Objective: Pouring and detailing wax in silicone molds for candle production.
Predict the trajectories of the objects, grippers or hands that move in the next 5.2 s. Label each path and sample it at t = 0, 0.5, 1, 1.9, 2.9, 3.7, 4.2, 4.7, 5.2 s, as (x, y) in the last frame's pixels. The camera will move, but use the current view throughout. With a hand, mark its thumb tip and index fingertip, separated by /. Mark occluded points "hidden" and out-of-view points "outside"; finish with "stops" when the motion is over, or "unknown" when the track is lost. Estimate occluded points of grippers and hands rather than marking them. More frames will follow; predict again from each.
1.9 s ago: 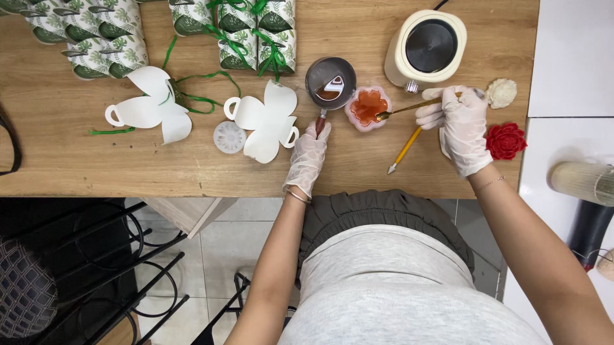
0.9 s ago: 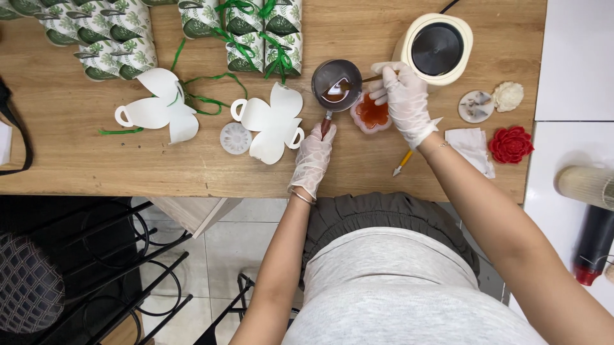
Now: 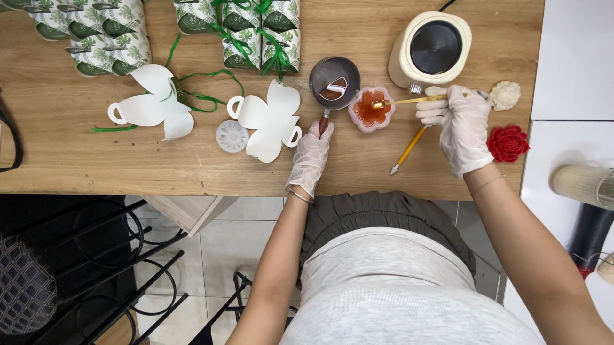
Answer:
long gold spoon: (414, 100) (430, 102) (426, 99) (361, 88) (431, 104) (389, 84) (357, 89) (391, 97) (429, 107)
right hand: (454, 84)/(434, 93) (465, 87)/(446, 95) (442, 92)/(434, 93) (391, 71)/(374, 80) (463, 91)/(446, 97) (419, 68)/(403, 71) (384, 70)/(370, 79) (432, 84)/(410, 89) (467, 94)/(446, 100)

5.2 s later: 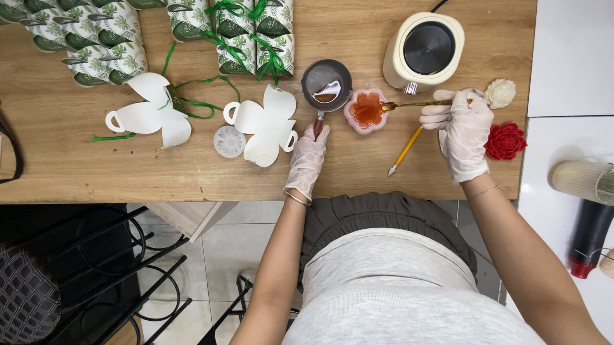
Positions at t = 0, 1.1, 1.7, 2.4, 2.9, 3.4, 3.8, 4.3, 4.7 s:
long gold spoon: (425, 103) (365, 80) (360, 88) (415, 101) (412, 98) (386, 84) (360, 85) (363, 93) (404, 97)
right hand: (463, 89)/(442, 97) (384, 65)/(374, 68) (391, 72)/(374, 80) (456, 90)/(432, 95) (454, 83)/(431, 90) (428, 66)/(403, 74) (379, 66)/(370, 75) (395, 75)/(377, 84) (440, 83)/(418, 90)

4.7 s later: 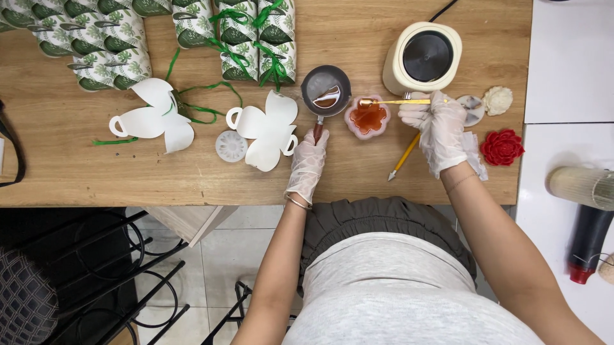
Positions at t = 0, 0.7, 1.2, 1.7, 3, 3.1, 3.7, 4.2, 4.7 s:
long gold spoon: (403, 102) (401, 100) (402, 101) (359, 89) (408, 105) (407, 105) (408, 102) (355, 88) (350, 96)
left hand: (327, 132)/(324, 140) (326, 132)/(322, 140) (326, 131)/(322, 141) (324, 131)/(318, 137) (323, 132)/(317, 140) (323, 132)/(318, 140) (323, 131)/(318, 140) (323, 132)/(317, 136) (322, 134)/(310, 133)
right hand: (438, 89)/(417, 95) (434, 84)/(423, 91) (445, 81)/(422, 91) (380, 72)/(370, 78) (448, 95)/(429, 100) (447, 93)/(425, 99) (454, 86)/(426, 96) (374, 68)/(364, 78) (375, 74)/(362, 86)

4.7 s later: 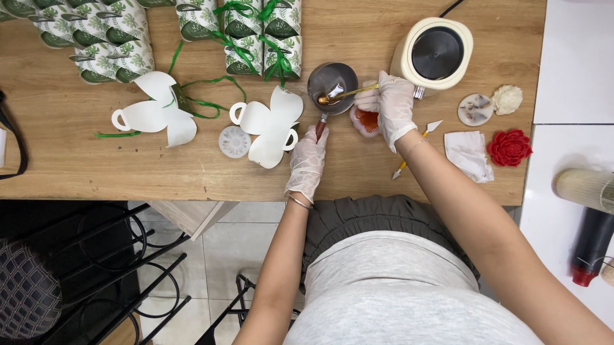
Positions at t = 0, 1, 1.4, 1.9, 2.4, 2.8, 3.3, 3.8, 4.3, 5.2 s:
long gold spoon: (355, 92) (394, 103) (399, 101) (392, 90) (358, 87) (371, 90) (410, 100) (406, 97) (412, 96) (356, 90)
right hand: (382, 70)/(368, 82) (426, 81)/(410, 93) (429, 82)/(413, 91) (418, 72)/(401, 76) (381, 64)/(373, 76) (408, 66)/(395, 86) (451, 82)/(430, 91) (448, 73)/(427, 87) (470, 70)/(438, 85) (382, 68)/(373, 78)

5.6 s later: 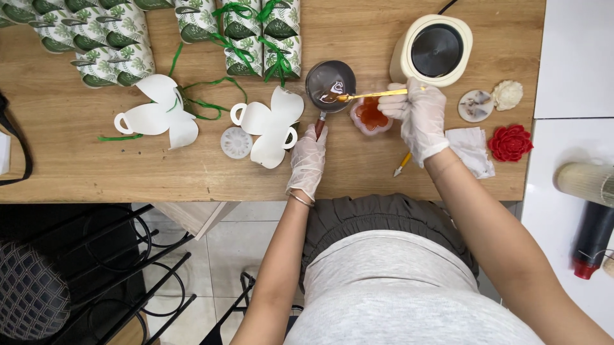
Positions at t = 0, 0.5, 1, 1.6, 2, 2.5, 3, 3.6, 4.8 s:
long gold spoon: (379, 94) (408, 99) (406, 100) (410, 101) (357, 82) (356, 93) (413, 97) (415, 102) (354, 90)
right hand: (416, 75)/(396, 86) (443, 83)/(432, 88) (444, 81)/(427, 90) (465, 82)/(435, 92) (374, 61)/(366, 71) (388, 70)/(370, 83) (456, 82)/(431, 89) (457, 89)/(432, 97) (377, 66)/(368, 78)

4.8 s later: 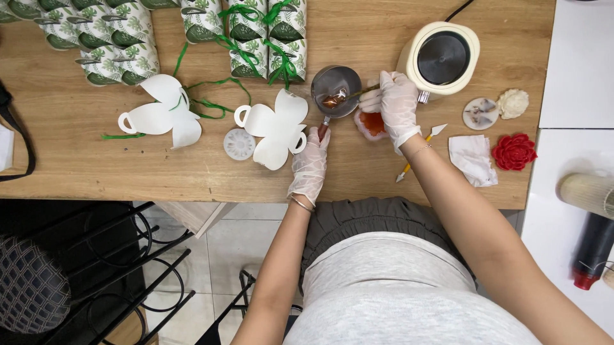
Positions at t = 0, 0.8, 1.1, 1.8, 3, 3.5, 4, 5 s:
small gray saucepan with wooden handle: (336, 94) (336, 92) (336, 92) (334, 93) (333, 88) (327, 91) (327, 92) (357, 90)
long gold spoon: (361, 93) (406, 112) (402, 112) (407, 109) (377, 95) (417, 119) (418, 123) (392, 90)
left hand: (330, 133)/(320, 136) (329, 131)/(320, 135) (328, 131)/(322, 138) (328, 132)/(319, 136) (329, 129)/(323, 137) (330, 131)/(328, 138) (330, 134)/(328, 140) (342, 137)/(335, 136)
right hand: (384, 70)/(375, 82) (445, 95)/(422, 104) (440, 90)/(419, 102) (454, 78)/(428, 97) (417, 70)/(393, 84) (453, 98)/(431, 109) (445, 107)/(428, 114) (426, 79)/(410, 81)

